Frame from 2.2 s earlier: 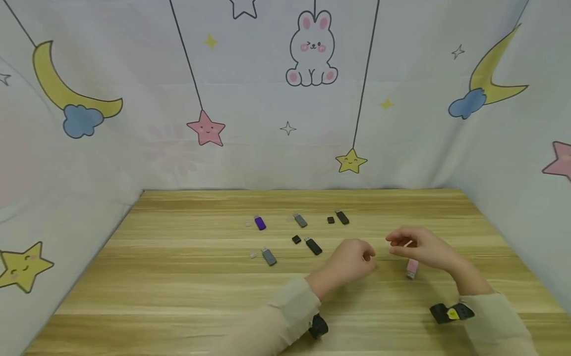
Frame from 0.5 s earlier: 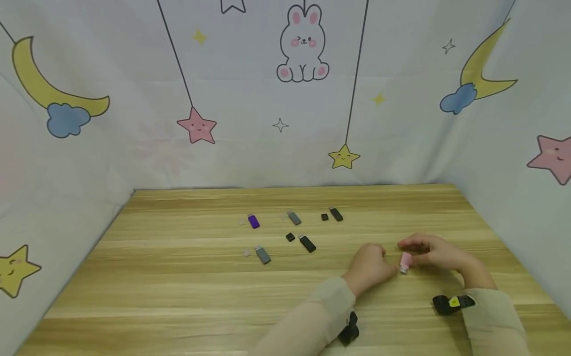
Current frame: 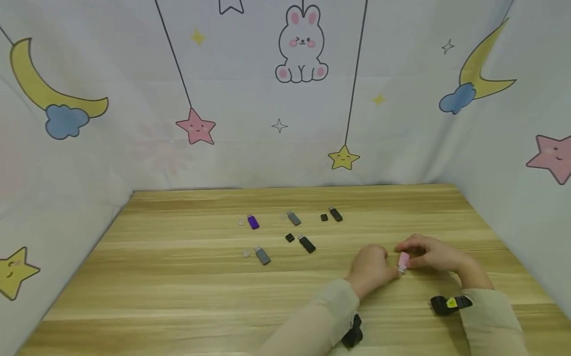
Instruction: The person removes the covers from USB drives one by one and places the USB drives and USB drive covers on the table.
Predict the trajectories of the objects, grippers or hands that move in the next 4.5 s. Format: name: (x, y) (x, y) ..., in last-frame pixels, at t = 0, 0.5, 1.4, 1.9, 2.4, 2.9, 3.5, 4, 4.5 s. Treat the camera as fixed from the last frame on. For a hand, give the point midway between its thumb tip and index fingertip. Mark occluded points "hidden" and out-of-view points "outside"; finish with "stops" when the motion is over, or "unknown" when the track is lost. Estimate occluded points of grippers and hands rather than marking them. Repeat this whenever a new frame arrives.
pink USB drive: (403, 262) (402, 262) (397, 263) (398, 264) (395, 266) (380, 266) (355, 274) (342, 289) (336, 301)
clear plastic USB cover: (401, 271) (397, 268) (390, 266) (389, 265) (387, 265) (373, 265) (347, 273) (334, 289) (328, 300)
left hand: (386, 266) (382, 264) (382, 267) (380, 267) (379, 266) (368, 267) (345, 276) (333, 292) (327, 303)
right hand: (392, 254) (390, 257) (387, 260) (386, 262) (382, 264) (369, 264) (344, 273) (331, 291) (326, 304)

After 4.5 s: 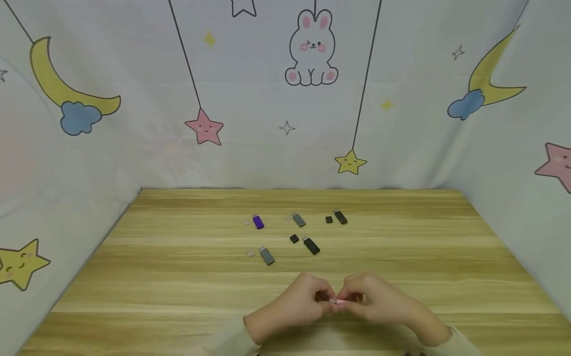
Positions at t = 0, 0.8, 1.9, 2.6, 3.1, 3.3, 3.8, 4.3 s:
pink USB drive: (341, 303) (341, 304) (347, 288) (352, 257) (357, 243) (359, 238) (361, 230) (360, 229)
clear plastic USB cover: (333, 302) (329, 302) (329, 286) (337, 258) (341, 243) (342, 240) (343, 231) (346, 228)
left hand: (332, 305) (329, 305) (327, 287) (336, 259) (338, 245) (338, 241) (339, 231) (341, 227)
right hand: (331, 305) (329, 305) (337, 286) (342, 257) (348, 243) (350, 238) (352, 228) (349, 224)

